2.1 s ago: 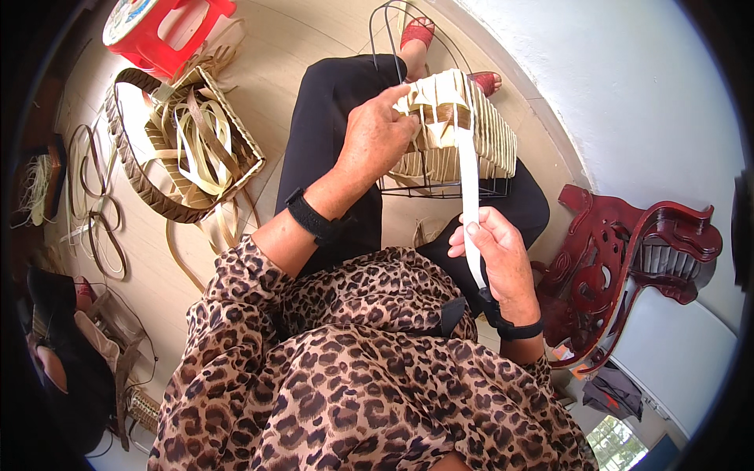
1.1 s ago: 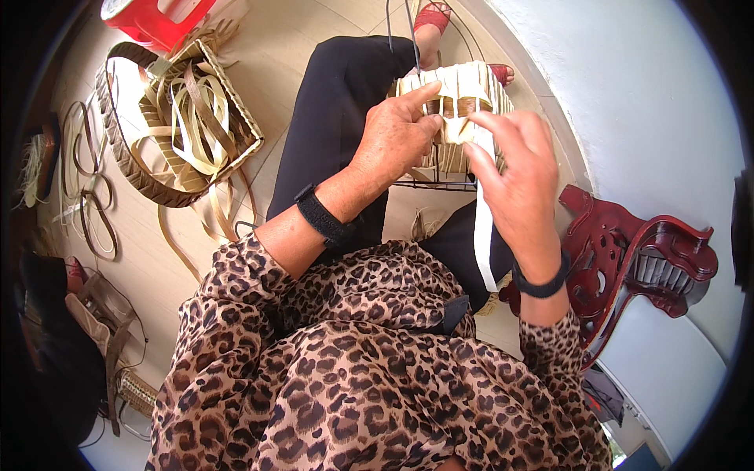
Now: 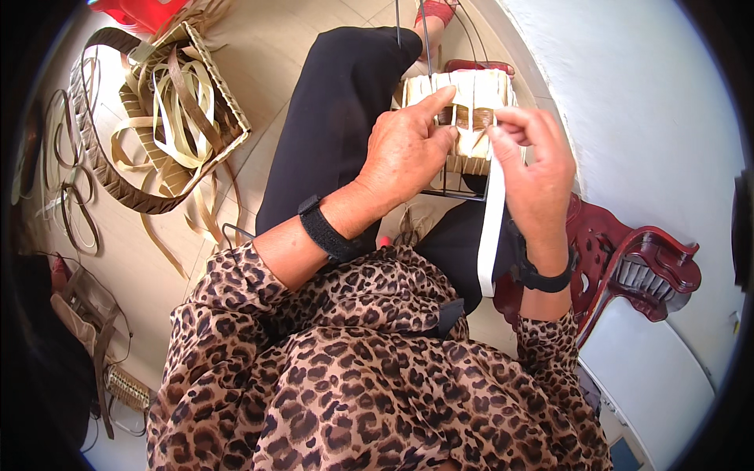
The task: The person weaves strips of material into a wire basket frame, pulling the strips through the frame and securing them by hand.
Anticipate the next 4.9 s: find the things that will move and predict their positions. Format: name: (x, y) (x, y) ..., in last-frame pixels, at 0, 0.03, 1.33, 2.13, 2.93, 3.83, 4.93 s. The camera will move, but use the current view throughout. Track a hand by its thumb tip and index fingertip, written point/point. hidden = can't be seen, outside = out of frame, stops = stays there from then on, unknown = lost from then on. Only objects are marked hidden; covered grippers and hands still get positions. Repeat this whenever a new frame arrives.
long cream weaving strip: (492, 210) (494, 210) (492, 206) (480, 210) (484, 205) (486, 205) (476, 185)
left hand: (459, 125)/(454, 88) (460, 128)/(454, 90) (474, 132)/(454, 90) (470, 120)/(470, 86) (467, 116)/(466, 84) (479, 119)/(480, 91) (456, 123)/(451, 73)
right hand: (501, 124)/(506, 116) (508, 123)/(513, 116) (497, 97)/(497, 91) (487, 163)/(493, 182) (494, 162)/(501, 176) (508, 112)/(521, 116) (473, 182)/(473, 201)

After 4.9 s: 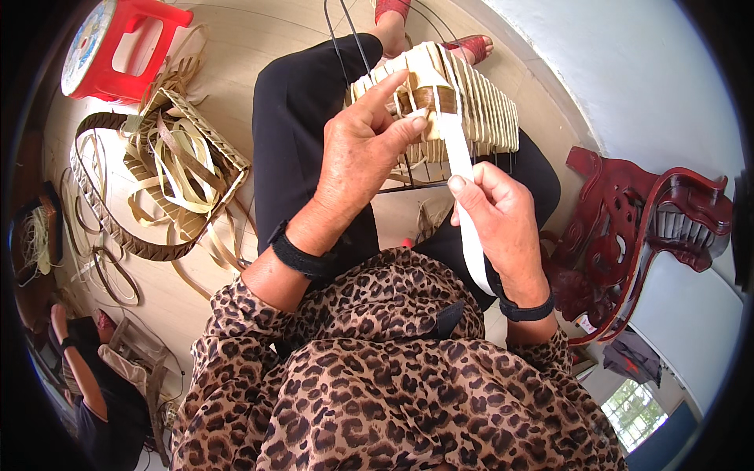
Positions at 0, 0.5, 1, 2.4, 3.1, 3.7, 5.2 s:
partly woven wire basket: (445, 108) (434, 103) (438, 106) (455, 122) (455, 122) (455, 122) (448, 114)
long cream weaving strip: (462, 174) (449, 163) (441, 172) (411, 217) (442, 221) (465, 212) (448, 147)
left hand: (429, 116)/(412, 68) (411, 106)/(408, 99) (390, 104)/(391, 99) (407, 175)/(418, 154) (408, 171)/(450, 166) (423, 193)/(426, 177) (411, 168)/(419, 156)
right hand: (461, 172)/(469, 191) (456, 160)/(452, 176) (452, 185)/(444, 201) (443, 234)/(443, 219) (478, 232)/(477, 222) (486, 216)/(491, 197) (481, 142)/(462, 153)

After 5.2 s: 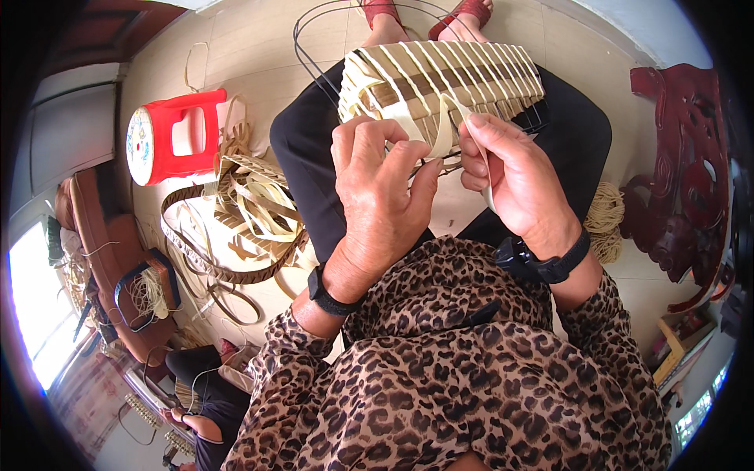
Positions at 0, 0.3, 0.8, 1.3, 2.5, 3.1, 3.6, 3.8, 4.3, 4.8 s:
partly woven wire basket: (438, 89) (439, 84) (435, 84) (444, 83) (451, 86) (451, 86) (451, 86) (451, 86) (451, 86) (459, 89)
long cream weaving strip: (448, 122) (442, 117) (442, 105) (436, 104) (432, 122) (423, 130) (421, 129) (414, 137) (425, 128) (467, 179)
left hand: (435, 155)/(432, 142) (439, 148)/(441, 136) (439, 146)/(451, 131) (435, 101)/(427, 95) (426, 93)/(427, 92) (433, 109)/(426, 107) (421, 114)/(420, 115) (404, 123)/(412, 126) (424, 113)/(419, 118) (401, 80)/(401, 73)
right hand: (488, 102)/(475, 122) (461, 102)/(464, 114) (459, 103)/(466, 123) (447, 106)/(443, 121) (456, 129)/(454, 122) (440, 128)/(438, 118) (438, 134)/(437, 128) (437, 136)/(435, 128) (449, 128)/(443, 128) (460, 121)/(456, 132)

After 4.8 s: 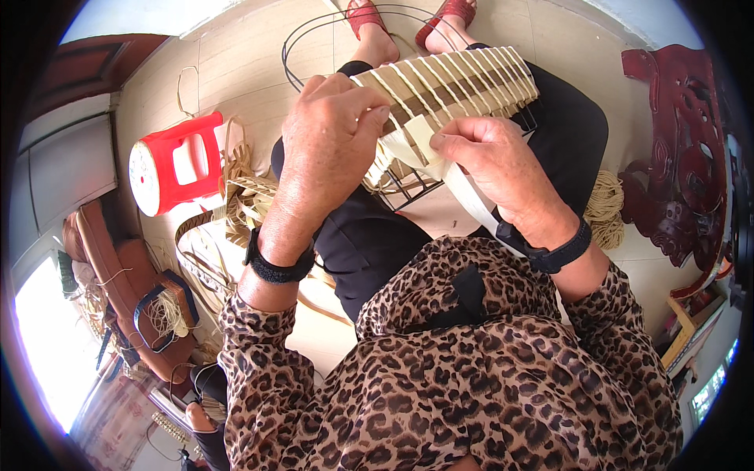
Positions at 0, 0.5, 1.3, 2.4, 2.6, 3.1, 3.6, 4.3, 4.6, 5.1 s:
partly woven wire basket: (443, 99) (461, 112) (464, 110) (460, 107) (458, 106) (450, 94) (445, 107) (443, 134) stops
long cream weaving strip: (459, 186) (469, 206) (423, 183) (411, 173) (407, 174) (457, 201) (458, 193) (457, 186) (458, 182) (461, 181)
left hand: (386, 97)/(385, 90) (405, 116)/(393, 114) (404, 134)/(394, 142) (405, 105)/(390, 109) (396, 106)/(380, 108) (380, 72)/(367, 72) (381, 72)/(369, 77) (369, 121)/(353, 99) (381, 128)/(375, 109) (379, 128)/(368, 99)
right hand: (448, 131)/(445, 140) (459, 161)/(459, 176) (438, 151)/(449, 165) (434, 148)/(448, 152) (431, 145)/(446, 153) (426, 121)/(436, 133) (434, 132)/(457, 146) (391, 85)/(393, 74) (388, 76)/(386, 67) (404, 85)/(402, 61)

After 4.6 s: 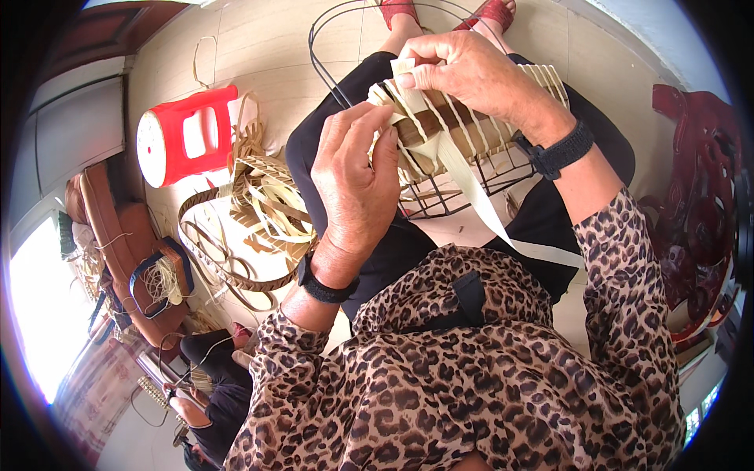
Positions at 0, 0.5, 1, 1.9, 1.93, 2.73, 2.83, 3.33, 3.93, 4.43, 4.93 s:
partly woven wire basket: (462, 134) (457, 137) (493, 98) (459, 130) stops
long cream weaving strip: (467, 184) (470, 184) (491, 217) (470, 188) stops
left hand: (396, 121)/(392, 101) (394, 121)/(386, 90) (399, 118)/(397, 92) (391, 137)/(382, 116) (383, 133)/(373, 111) (403, 122)/(394, 102) (413, 126)/(397, 104) (390, 79)/(369, 72) (396, 66)/(398, 69) (397, 67)/(407, 68) (398, 68)/(407, 73)
right hand: (409, 70)/(408, 60) (424, 80)/(425, 56) (434, 136)/(437, 127) (401, 72)/(403, 72) (399, 70)/(400, 71) (398, 61)/(397, 64) (396, 62)/(396, 64) (394, 61)/(392, 62) (419, 66)/(399, 56) (423, 67)/(399, 54) (416, 68)/(402, 62)

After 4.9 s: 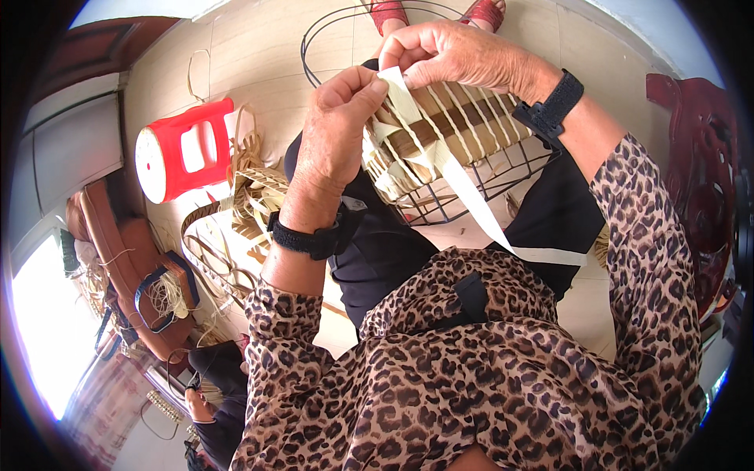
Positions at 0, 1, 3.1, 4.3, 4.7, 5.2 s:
long cream weaving strip: (464, 188) (462, 178) (459, 170) (455, 170) (457, 171) (396, 62)
left hand: (390, 74)/(400, 79) (413, 48)/(402, 50) (397, 44)/(400, 39) outside outside (295, 18)/(296, 5)
right hand: (408, 73)/(394, 68) outside unknown

